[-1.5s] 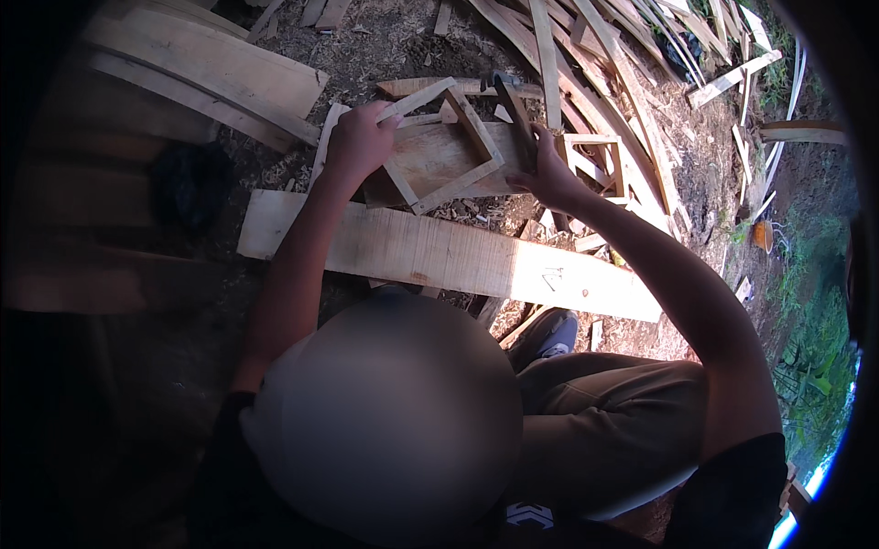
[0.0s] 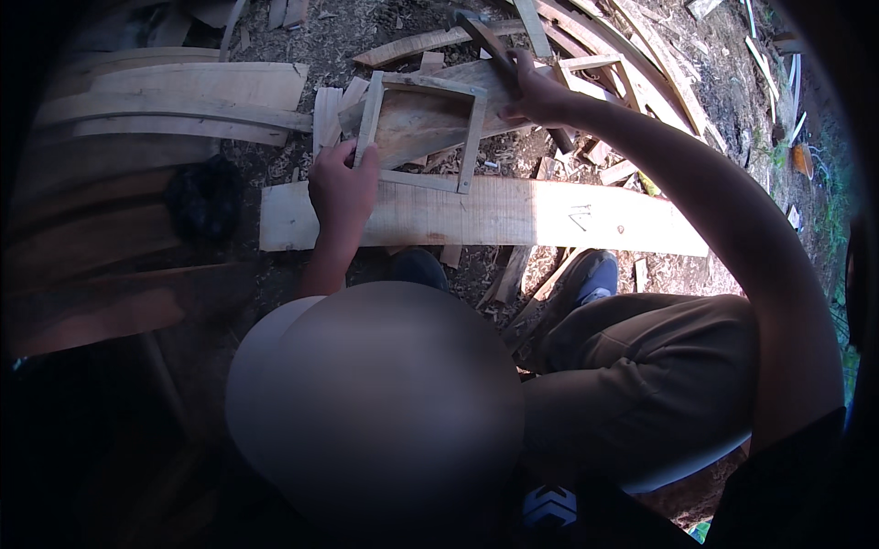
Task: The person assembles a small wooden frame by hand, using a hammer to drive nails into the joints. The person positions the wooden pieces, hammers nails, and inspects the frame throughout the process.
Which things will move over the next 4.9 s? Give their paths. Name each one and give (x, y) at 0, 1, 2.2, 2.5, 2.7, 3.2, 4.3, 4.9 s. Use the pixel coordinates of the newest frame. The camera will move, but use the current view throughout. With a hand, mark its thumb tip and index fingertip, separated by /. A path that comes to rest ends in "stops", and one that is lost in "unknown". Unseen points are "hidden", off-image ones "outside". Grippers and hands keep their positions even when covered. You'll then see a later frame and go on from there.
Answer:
small square wooden frame: (420, 133) (448, 151) (436, 134) (473, 158) (461, 154) (463, 153) (425, 126) (462, 147)
left hand: (375, 148)/(363, 146) (453, 112)/(445, 91) (445, 102)/(445, 88) (450, 113)/(443, 97) (446, 112)/(443, 95) (446, 110)/(443, 93) (437, 95)/(447, 82) (453, 101)/(463, 86)

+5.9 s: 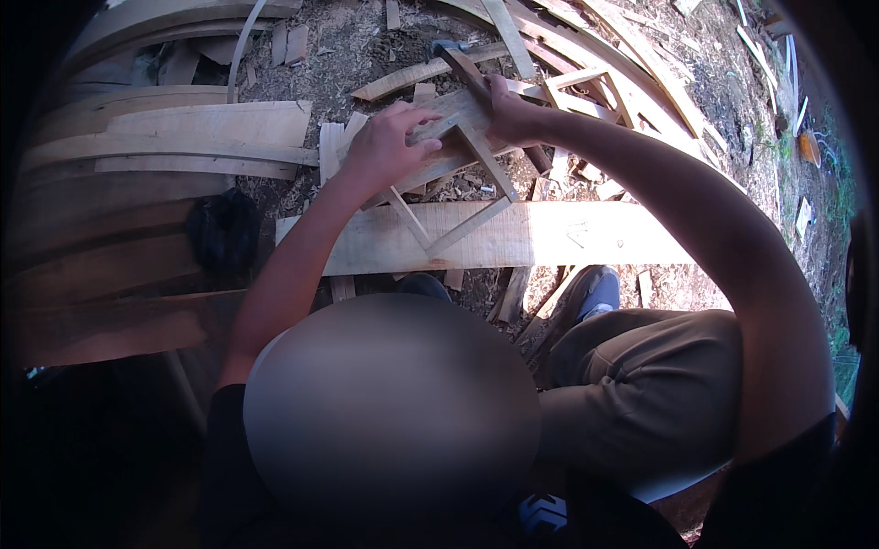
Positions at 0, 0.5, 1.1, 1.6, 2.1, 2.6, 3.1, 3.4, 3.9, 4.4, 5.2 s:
small square wooden frame: (445, 185) (455, 188) (450, 184) (450, 184) (450, 184) (450, 184) (450, 184) (450, 184) (450, 184) (422, 202) (372, 180)
claw hammer with wooden handle: (490, 100) (457, 101) (446, 151) (436, 133) (440, 127) (506, 144) (433, 164) (412, 158) (438, 63) (474, 95) (422, 116)
left hand: (434, 142)/(436, 116) (423, 149)/(421, 143) (375, 119)/(378, 130) (367, 119)/(369, 135) (369, 118)/(372, 132) (366, 117)/(369, 136) (369, 117)/(374, 130) (370, 118)/(374, 131) (342, 132)/(346, 134) (406, 214)/(388, 190) (339, 209)/(338, 178)
right hand: (490, 128)/(491, 80) (510, 133)/(482, 83) (514, 178)/(485, 141) (506, 145)/(469, 113) (514, 139)/(476, 108) (519, 166)/(531, 128) (435, 176)/(457, 161) (432, 145)/(440, 152) (461, 69)/(479, 50) (522, 144)/(512, 100) (468, 161)/(437, 85)

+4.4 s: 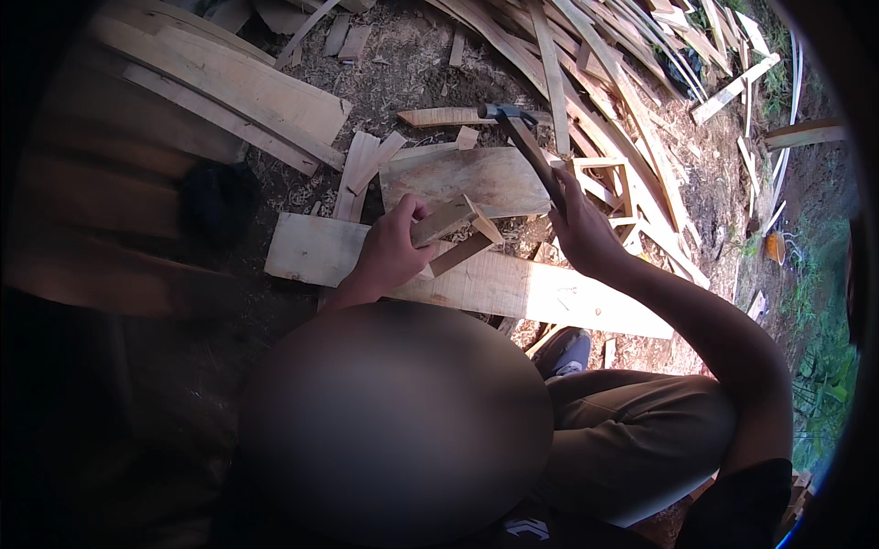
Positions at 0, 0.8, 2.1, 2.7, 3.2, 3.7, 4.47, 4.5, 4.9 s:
small square wooden frame: (446, 237) (454, 206) (518, 138) (527, 142) (452, 255) (415, 267) (416, 199) (418, 199) (425, 212)
claw hammer with wooden handle: (536, 159) (557, 176) (557, 176) (557, 176) (557, 176) (557, 176) (521, 188) (520, 188) (543, 174)
left hand: (429, 245)/(421, 216) (404, 221)/(432, 193) (453, 186)/(437, 139) (473, 218)/(455, 119) (464, 209)/(463, 176) (449, 207)/(447, 192) (433, 202)/(427, 201) (434, 202)/(428, 200) (463, 180)/(472, 193)
right hand: (552, 211)/(555, 172) (547, 219)/(539, 147) (532, 224)/(495, 209) (521, 209)/(513, 153) (495, 240)/(485, 239) (481, 222)/(484, 176) (537, 224)/(545, 212) (537, 223)/(546, 215) (490, 213)/(510, 212)

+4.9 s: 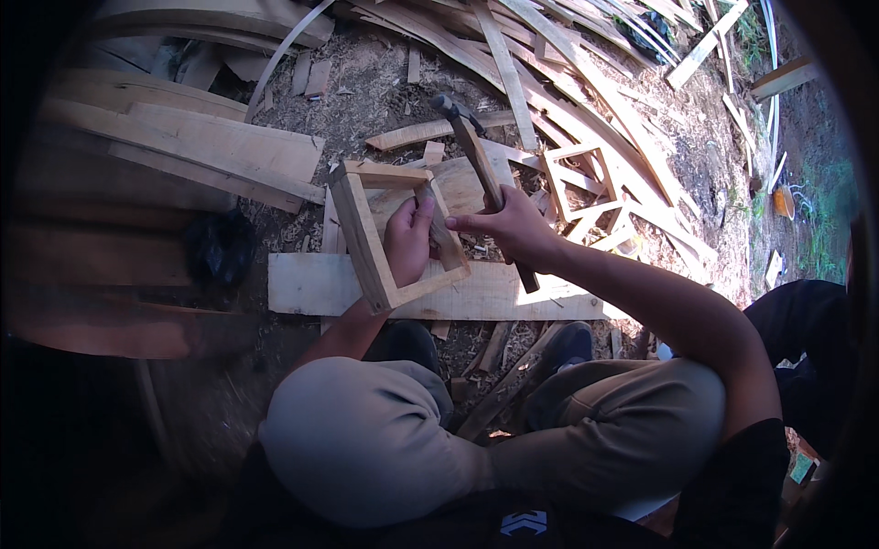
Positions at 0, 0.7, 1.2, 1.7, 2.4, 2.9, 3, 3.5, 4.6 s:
small square wooden frame: (398, 233) (425, 204) (425, 214) (420, 219) (426, 217) stops
claw hammer with wooden handle: (486, 181) (491, 195) (526, 215) (517, 206) (517, 216) (515, 217) (521, 208) (508, 211) (518, 211)
left hand: (427, 197)/(441, 207) (414, 169)/(403, 154) (411, 177)/(404, 161) (418, 177)/(405, 163) (419, 178)/(405, 165) (413, 178)/(399, 167) (415, 177)/(401, 167) (415, 177)/(400, 166) (411, 183)/(394, 174)
right hand: (453, 226)/(478, 221) (457, 227)/(476, 222) (530, 243)/(534, 223) (512, 243)/(515, 216) (512, 246)/(516, 222) (514, 248)/(515, 224) (516, 244)/(518, 218) (507, 245)/(508, 222) (510, 238)/(509, 221)

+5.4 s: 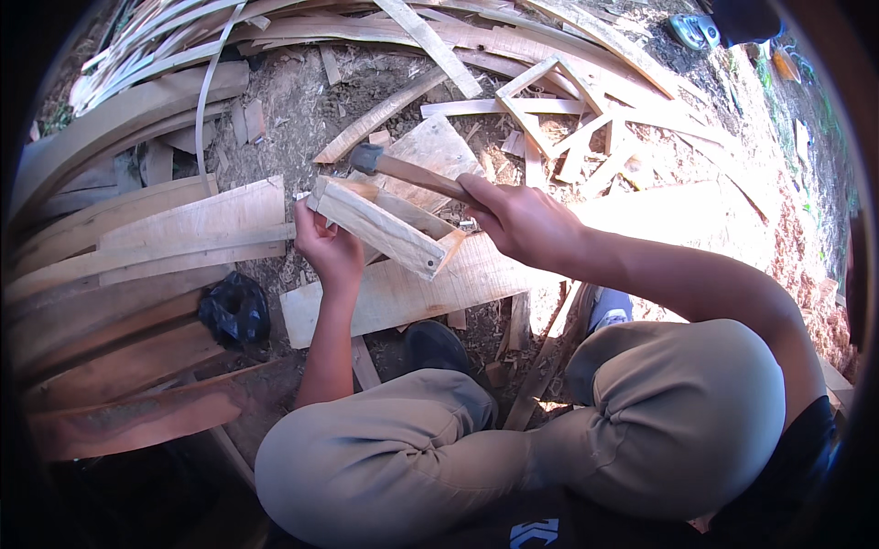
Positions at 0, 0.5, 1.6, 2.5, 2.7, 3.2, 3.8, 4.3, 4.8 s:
small square wooden frame: (385, 226) (390, 224) (387, 221) (386, 233) (385, 236) (367, 251) (331, 266) (359, 278) (382, 258)
claw hammer with wooden handle: (437, 183) (445, 180) (455, 180) (449, 191) (450, 189) (452, 156) (449, 166) (451, 179) (451, 179)
left hand: (352, 197)/(333, 190) (356, 197)/(336, 196) (358, 192)/(342, 184) (355, 200)/(337, 195) (354, 199)/(337, 193) (339, 203)/(322, 196) (285, 214)/(275, 191) (311, 219)/(301, 198) (347, 210)/(349, 184)
right hand: (475, 212)/(469, 187) (480, 216)/(473, 185) (487, 206)/(483, 180) (481, 220)/(474, 188) (483, 217)/(483, 194) (480, 187)/(476, 154) (484, 197)/(474, 155) (423, 230)/(403, 194) (438, 224)/(420, 196)

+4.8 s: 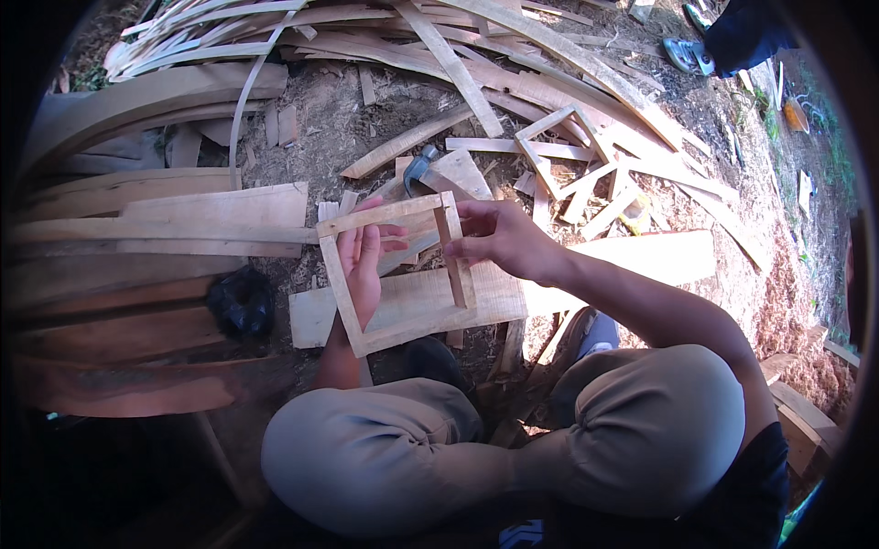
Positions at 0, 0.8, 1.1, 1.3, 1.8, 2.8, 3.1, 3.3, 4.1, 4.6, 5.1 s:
small square wooden frame: (397, 272) (384, 233) (391, 239) (395, 235) (397, 234) (393, 239) stops
second small square wooden frame: (566, 151) (563, 148) (570, 130) (587, 75) (393, 182) (391, 230) (392, 232) (392, 232) (403, 226) (404, 230) (400, 235)
left hand: (371, 224)/(376, 202) (361, 254)/(357, 242) (367, 258)/(359, 248) (366, 254)/(358, 246) (364, 255)/(364, 247) (356, 258)/(361, 250) (352, 259)/(359, 250) (351, 259)/(359, 250) (381, 254)/(333, 236) (378, 258)/(336, 234) (376, 261)/(336, 237)
right hand: (451, 247)/(437, 221) (539, 190)/(552, 167) (574, 146)/(578, 147) (614, 95)/(599, 92) (397, 152)/(410, 161) (409, 206)/(431, 199) (412, 209)/(437, 204) (418, 211)/(437, 206) (427, 210)/(442, 205) stops

